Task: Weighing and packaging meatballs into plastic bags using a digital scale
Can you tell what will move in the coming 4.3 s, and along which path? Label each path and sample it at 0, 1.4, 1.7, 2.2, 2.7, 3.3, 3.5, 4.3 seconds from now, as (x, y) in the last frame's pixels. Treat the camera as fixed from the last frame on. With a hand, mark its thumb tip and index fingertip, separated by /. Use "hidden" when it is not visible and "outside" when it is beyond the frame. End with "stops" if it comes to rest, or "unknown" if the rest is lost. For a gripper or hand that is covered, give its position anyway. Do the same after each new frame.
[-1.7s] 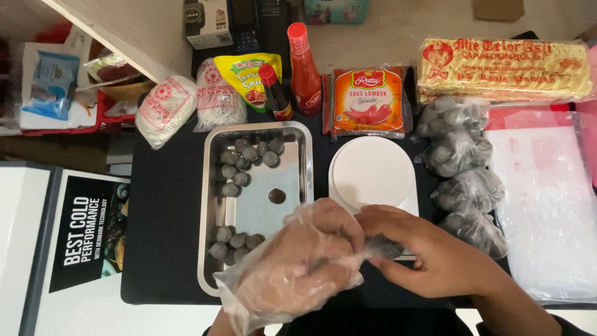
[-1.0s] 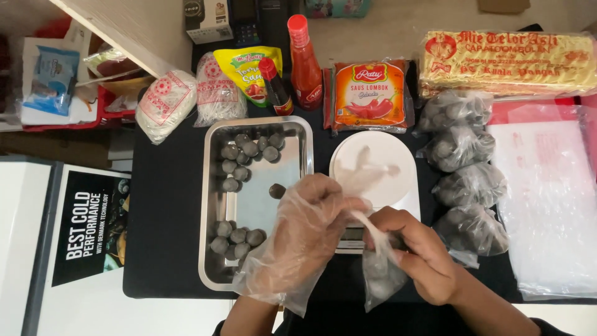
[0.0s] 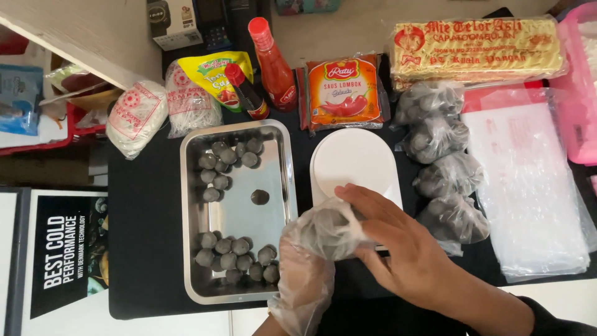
knotted plastic bag of meatballs: (329, 231) (444, 104) (443, 106) (440, 103) (436, 108) stops
left hand: (339, 237)/(348, 224) (360, 281)/(380, 262) (362, 276)/(381, 260) (358, 276)/(377, 258) (358, 276)/(378, 260) (356, 275)/(375, 257) (357, 274)/(376, 257) (357, 269)/(377, 254)
right hand: (353, 245)/(352, 233) (459, 123)/(468, 57) (451, 128)/(443, 87) (436, 128)/(430, 89) (431, 127)/(434, 88) (451, 126)/(448, 83) (438, 126)/(444, 81) (440, 128)/(448, 78)

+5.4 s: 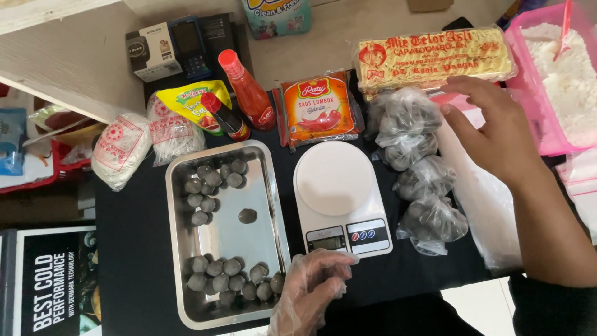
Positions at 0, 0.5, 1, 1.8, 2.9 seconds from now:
empty clear plastic bag: hidden (494, 177) (541, 127) (343, 239) (333, 222)
left hand: (336, 277)/(355, 260) (308, 268)/(323, 249) (313, 261)/(327, 245) (323, 250)/(325, 229) (310, 253)/(310, 239)
right hand: (447, 109)/(447, 87) (474, 167)/(482, 154) (562, 157)/(557, 140) (363, 259)/(370, 262) (385, 239)/(378, 229)

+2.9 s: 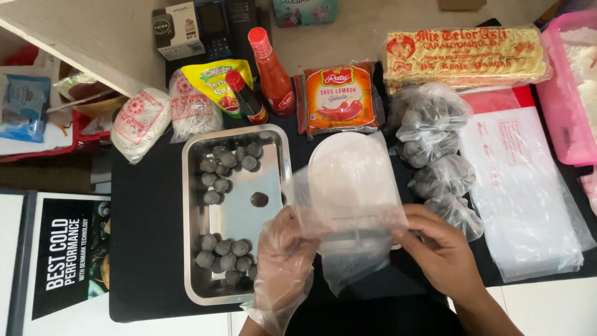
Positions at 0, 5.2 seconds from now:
left hand: (323, 237)/(324, 223) (300, 316)/(297, 332)
right hand: (398, 232)/(391, 221) (424, 322)/(418, 308)

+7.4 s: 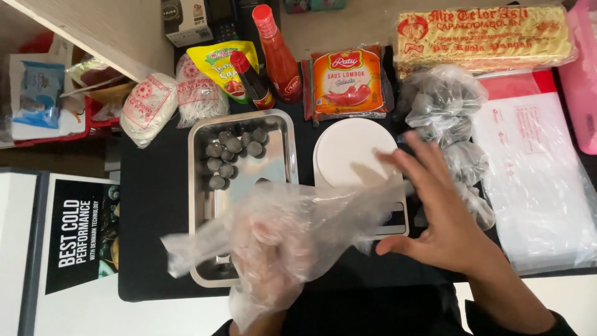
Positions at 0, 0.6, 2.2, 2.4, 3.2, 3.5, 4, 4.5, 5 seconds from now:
empty clear plastic bag: (298, 224) (340, 208) hidden (532, 173) (521, 185) (525, 189) (455, 170) (417, 170) (393, 173)
left hand: (327, 203)/(269, 210) (259, 194)/(277, 203) (363, 262)/(364, 215) (362, 274)/(366, 220) (361, 268)/(367, 221) (378, 274)/(384, 238) (386, 277)/(368, 233) (371, 258)/(358, 241) (345, 237)/(342, 240)
right hand: (380, 255)/(394, 158) (439, 218)/(429, 230) unknown

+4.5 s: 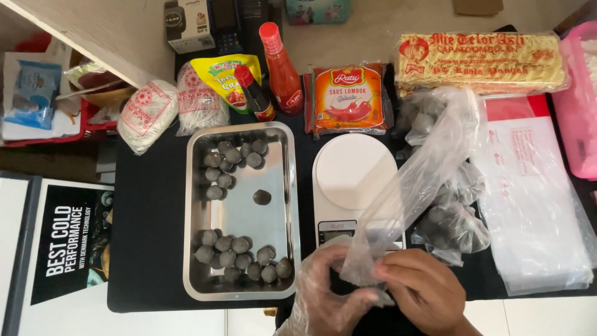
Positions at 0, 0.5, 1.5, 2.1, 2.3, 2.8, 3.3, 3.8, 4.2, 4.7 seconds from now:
empty clear plastic bag: (415, 187) (389, 189) (386, 174) (362, 190) (369, 183) (371, 183) (369, 190) (358, 190) (367, 190) (359, 207)
left hand: (371, 279)/(357, 261) (345, 257)/(341, 259) (365, 269)/(334, 245) (361, 263)/(368, 252) (360, 266)/(339, 247) (339, 254)/(342, 257) (369, 274)/(344, 246) (350, 253)/(336, 259) (344, 258)/(341, 262) (346, 268)/(341, 275)
right hand: (381, 277)/(377, 268) (407, 266)/(412, 260) (385, 269)/(381, 267) (391, 265)/(412, 254) (400, 257)/(416, 256) (402, 242)/(404, 239) (380, 268)/(387, 272) (399, 253)/(420, 259) (409, 252)/(410, 255) (423, 256)/(425, 269)

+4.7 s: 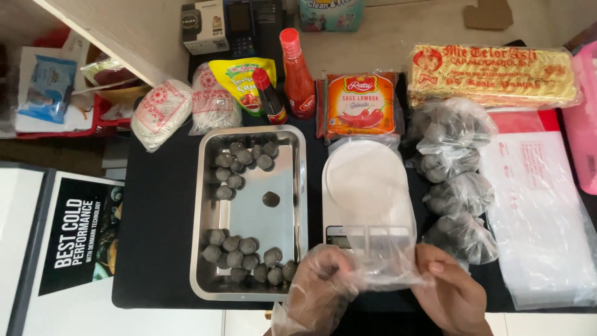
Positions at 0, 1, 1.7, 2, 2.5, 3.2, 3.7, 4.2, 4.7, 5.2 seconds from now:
empty clear plastic bag: (370, 213) (374, 208) (346, 210) (346, 216) (372, 202) (366, 199) (367, 212) (357, 213) (367, 206) (363, 207)
left hand: (357, 272)/(351, 279) (341, 262)/(355, 257) (362, 266)/(356, 270) (356, 269)/(359, 280) (341, 254)/(344, 257) (344, 247)/(343, 245) (349, 254)/(344, 253) (340, 251)/(340, 261) (356, 250)/(346, 249) (342, 245)/(333, 245)
right hand: (432, 264)/(434, 277) (410, 265)/(428, 278) (407, 250)/(423, 264) (413, 252)/(419, 258) (395, 269)/(419, 260) (408, 250)/(426, 258) (411, 270)/(411, 273) (395, 270)/(411, 274) (395, 258)/(417, 279) (380, 271)/(402, 265)

